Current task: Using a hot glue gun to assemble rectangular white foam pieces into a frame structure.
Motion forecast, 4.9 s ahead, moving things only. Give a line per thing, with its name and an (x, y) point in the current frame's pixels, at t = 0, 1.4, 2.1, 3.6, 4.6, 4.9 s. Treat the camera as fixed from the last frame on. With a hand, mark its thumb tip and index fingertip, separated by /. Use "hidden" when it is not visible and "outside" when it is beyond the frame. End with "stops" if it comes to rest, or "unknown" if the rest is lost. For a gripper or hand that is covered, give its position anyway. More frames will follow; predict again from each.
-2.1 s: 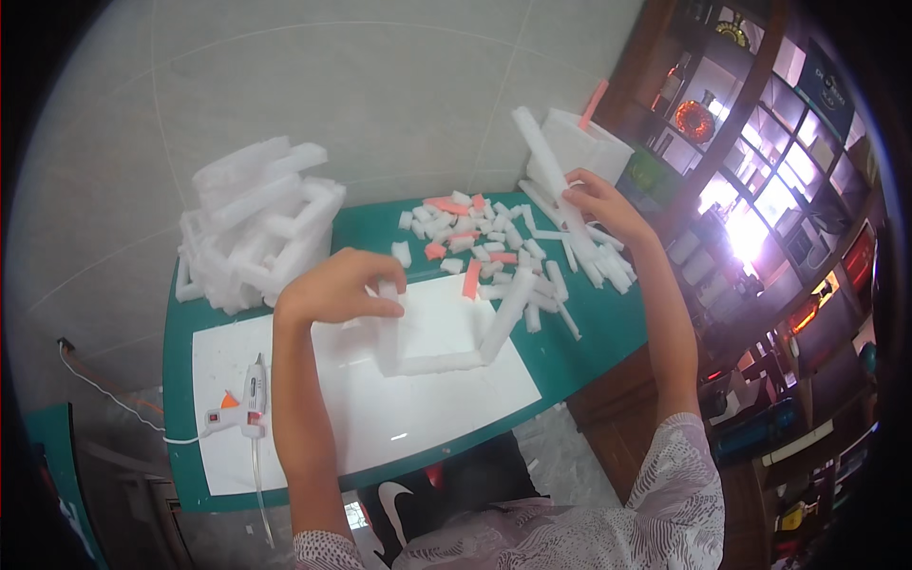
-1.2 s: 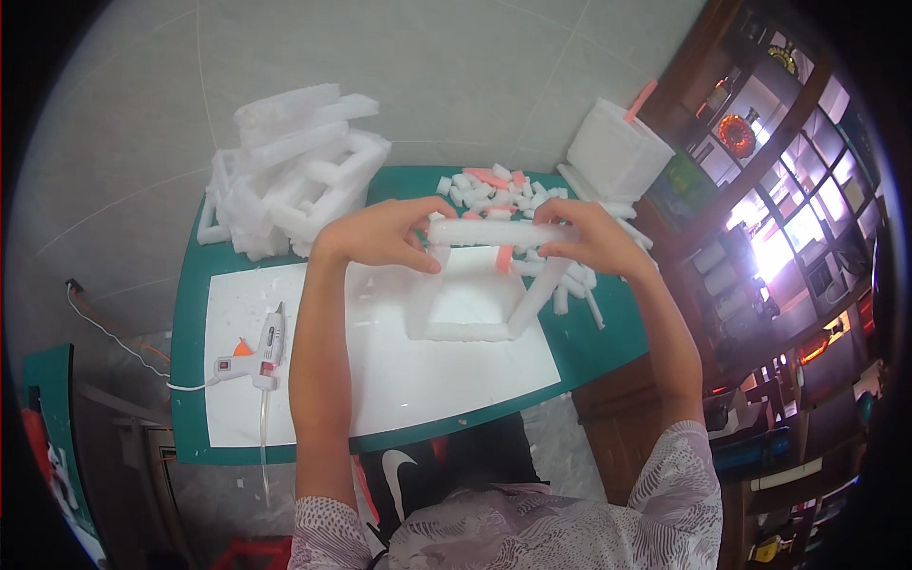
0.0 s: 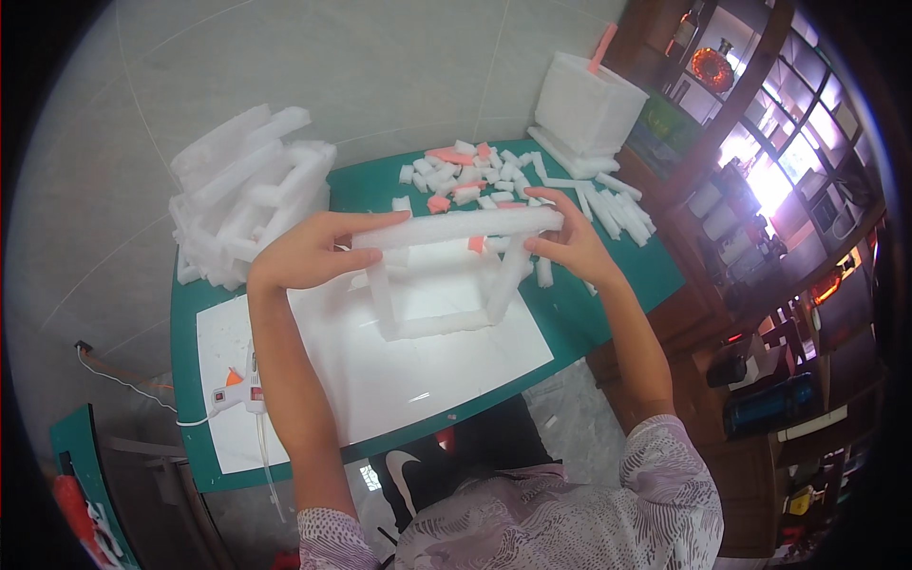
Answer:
long thin white foam strip: (456, 225) (529, 167) (597, 227) stops
wide rough-edged white foam strip: (604, 214) (604, 214) (623, 222) (486, 207) (457, 234) (457, 235)
U-shaped white foam frame: (442, 323) (454, 320) (460, 319) (443, 319) stops
left hand: (379, 256)/(401, 223) (359, 271)/(374, 188) (361, 277)/(390, 227) (384, 261)/(396, 204) (394, 256)/(398, 231) (395, 256)/(398, 232)
right hand: (528, 247)/(525, 194) (601, 217)/(592, 195) (623, 242)/(633, 233) (551, 209)/(539, 188) (530, 258)/(515, 201) (511, 277)/(500, 224)

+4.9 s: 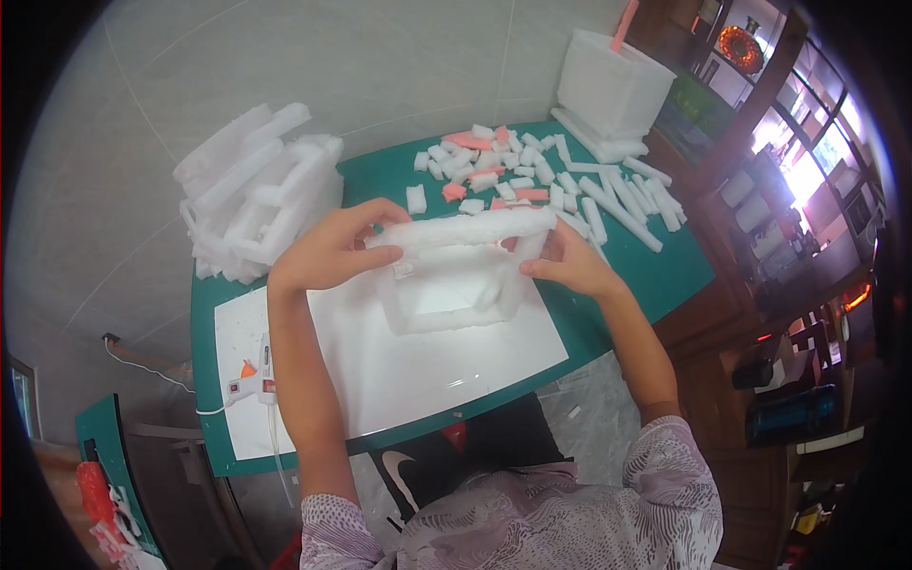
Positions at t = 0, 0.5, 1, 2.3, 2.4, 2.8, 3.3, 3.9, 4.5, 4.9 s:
wide rough-edged white foam strip: (465, 228) (465, 229) (466, 234) (456, 232) (456, 232) (449, 240) (449, 242) (447, 237) (451, 236) (447, 227)
left hand: (396, 253)/(401, 227) (398, 254)/(402, 227) (390, 261)/(399, 233) (385, 252)/(395, 225) (384, 252)/(393, 223) (376, 274)/(387, 231) (375, 268)/(386, 233) (374, 266)/(383, 231) (379, 261)/(389, 229) (374, 258)/(382, 223)
right hand: (522, 273)/(513, 214) (535, 256)/(511, 239) (571, 224)/(564, 206) (529, 258)/(527, 212) (529, 259)/(527, 213) (526, 262)/(521, 217) (531, 260)/(528, 217) (538, 239)/(525, 211) (538, 245)/(529, 220) (533, 234)/(522, 210)

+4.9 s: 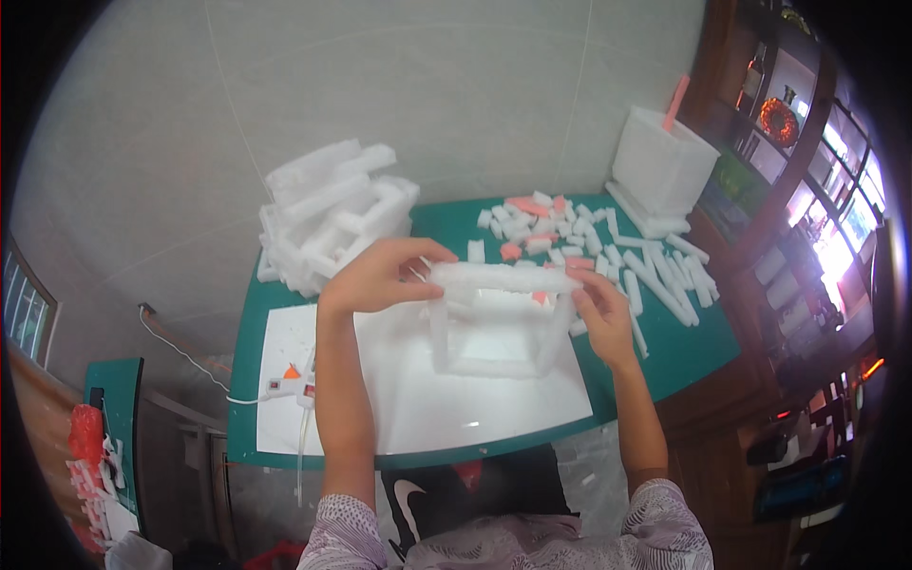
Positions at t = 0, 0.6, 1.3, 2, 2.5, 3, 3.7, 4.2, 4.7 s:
wide rough-edged white foam strip: (504, 278) (478, 280) (478, 295) (478, 305) (474, 312) (477, 306) (480, 303) (469, 307) (466, 309)
U-shaped white foam frame: (492, 368) (485, 406) (492, 420) (492, 423) (493, 429) (492, 422) (498, 419) (481, 408) (480, 411)
left hand: (437, 294)/(448, 265) (408, 281)/(405, 226) (198, 457)/(60, 282) (239, 551)/(85, 505) outside/(119, 550) unknown
right hand: (576, 295)/(569, 273) (543, 276)/(529, 268) (538, 291)/(524, 287) (535, 298)/(521, 294) (531, 296)/(519, 291) (532, 298)/(520, 294) (536, 299)/(525, 293) (522, 296)/(511, 294) (519, 300)/(508, 299)

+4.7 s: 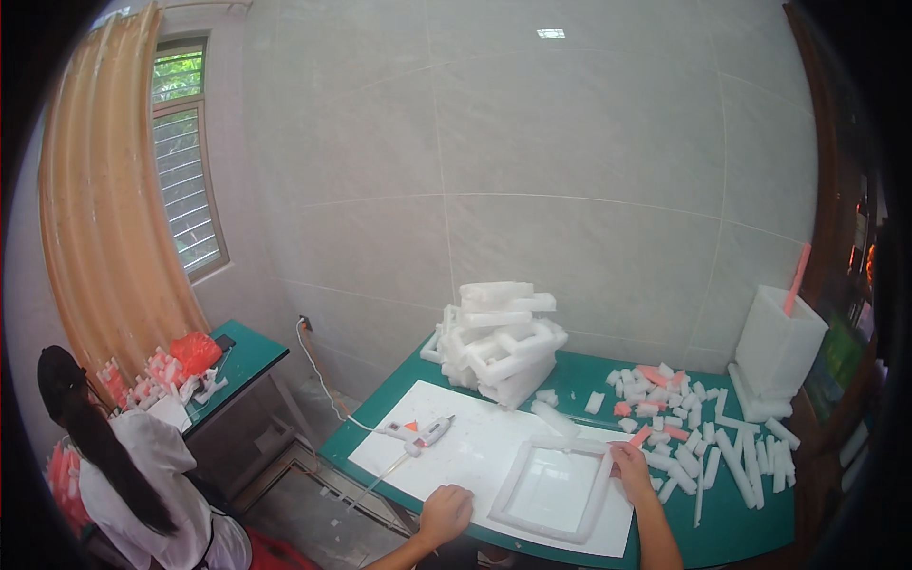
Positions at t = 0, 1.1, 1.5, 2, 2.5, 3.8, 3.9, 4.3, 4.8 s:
wide rough-edged white foam strip: (570, 445) (594, 403) (602, 335) (581, 306) (611, 286) (618, 278) (612, 281) (605, 282) (585, 304)
U-shaped white foam frame: (539, 529) (540, 501) (544, 466) (510, 427) (551, 456) (585, 450) (577, 450) (563, 442) (543, 447)
white hot glue gun: (430, 435) (430, 435) (430, 435) (430, 435) (430, 435) (425, 391) (418, 365) (414, 307) (465, 335)
left hand: (468, 504)/(470, 498) (517, 451)/(511, 418) (500, 373)/(494, 331) (488, 332)/(487, 290) (487, 344)/(485, 305) (411, 411)/(413, 385) (415, 384)/(414, 362) (434, 333)/(436, 305) (470, 353)/(479, 333)
right hand: (614, 450)/(607, 448) (637, 423)/(632, 416) (659, 358)/(654, 344) (644, 331)/(640, 314) (656, 334)/(655, 320) (666, 332)/(661, 321) (662, 331)/(657, 320) (652, 333)/(648, 319) (637, 344)/(629, 333)

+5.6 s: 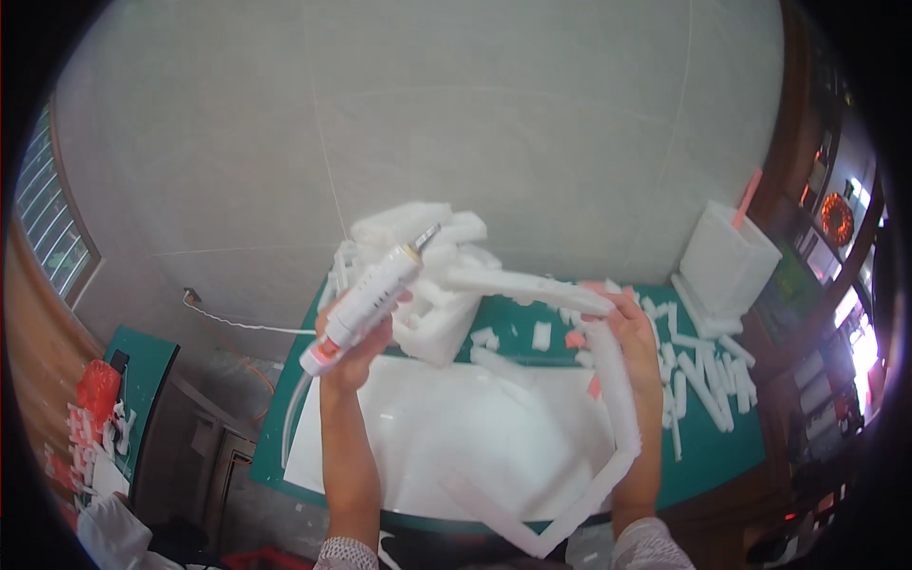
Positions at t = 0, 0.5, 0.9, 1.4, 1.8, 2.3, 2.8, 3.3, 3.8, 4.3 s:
wide rough-edged white foam strip: (530, 288) (543, 349) (541, 390) (517, 420) (518, 413) (540, 330) (547, 341) (511, 523) (513, 496) (564, 346)
U-shaped white foam frame: (587, 502) (546, 515) (540, 519) (540, 519) (540, 519) (540, 519) (540, 519) (535, 508) (531, 493) (526, 494)
white hot glue gun: (368, 302) (362, 299) (365, 299) (373, 297) (376, 301) (388, 329) (392, 328) (374, 333) (390, 335) (399, 338)
left hand: (387, 326)/(387, 280) (380, 327)/(388, 279) (389, 323)/(393, 286) (388, 326)/(395, 286) (394, 330)/(395, 285) (399, 350)/(404, 314) (400, 351)/(401, 317) (387, 351)/(381, 311) (399, 354)/(394, 315) (397, 354)/(397, 322)
right hand: (612, 308)/(598, 295) (581, 381)/(580, 370) (605, 386)/(602, 383) (521, 428)/(515, 401) (502, 417)/(493, 393) (533, 341)/(540, 293) (551, 381)/(549, 340) (524, 536)/(513, 518) (513, 507)/(505, 487) (560, 361)/(559, 317)

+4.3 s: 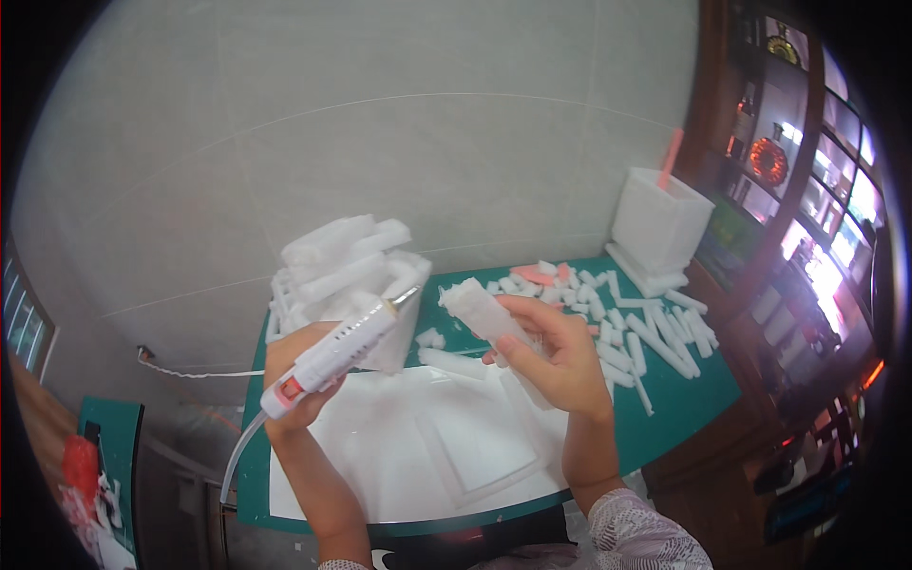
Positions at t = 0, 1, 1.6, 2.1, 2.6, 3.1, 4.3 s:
wide rough-edged white foam strip: (502, 332) (469, 332) (475, 331) (481, 327) (521, 308) (562, 297) (554, 293)
white hot glue gun: (336, 353) (349, 354) (347, 354) (346, 351) (350, 354) (343, 454) (340, 453)
left hand: (343, 371)/(338, 341) (357, 379)/(357, 352) (356, 377)/(353, 353) (355, 374)/(354, 347) (352, 377)/(355, 346) (323, 476)/(325, 452) (434, 446)/(408, 454)
right hand: (500, 347)/(491, 306) (471, 349)/(460, 308) (474, 345)/(463, 305) (481, 339)/(471, 300) (521, 306)/(506, 272) (560, 286)/(547, 253) (555, 280)/(544, 252)

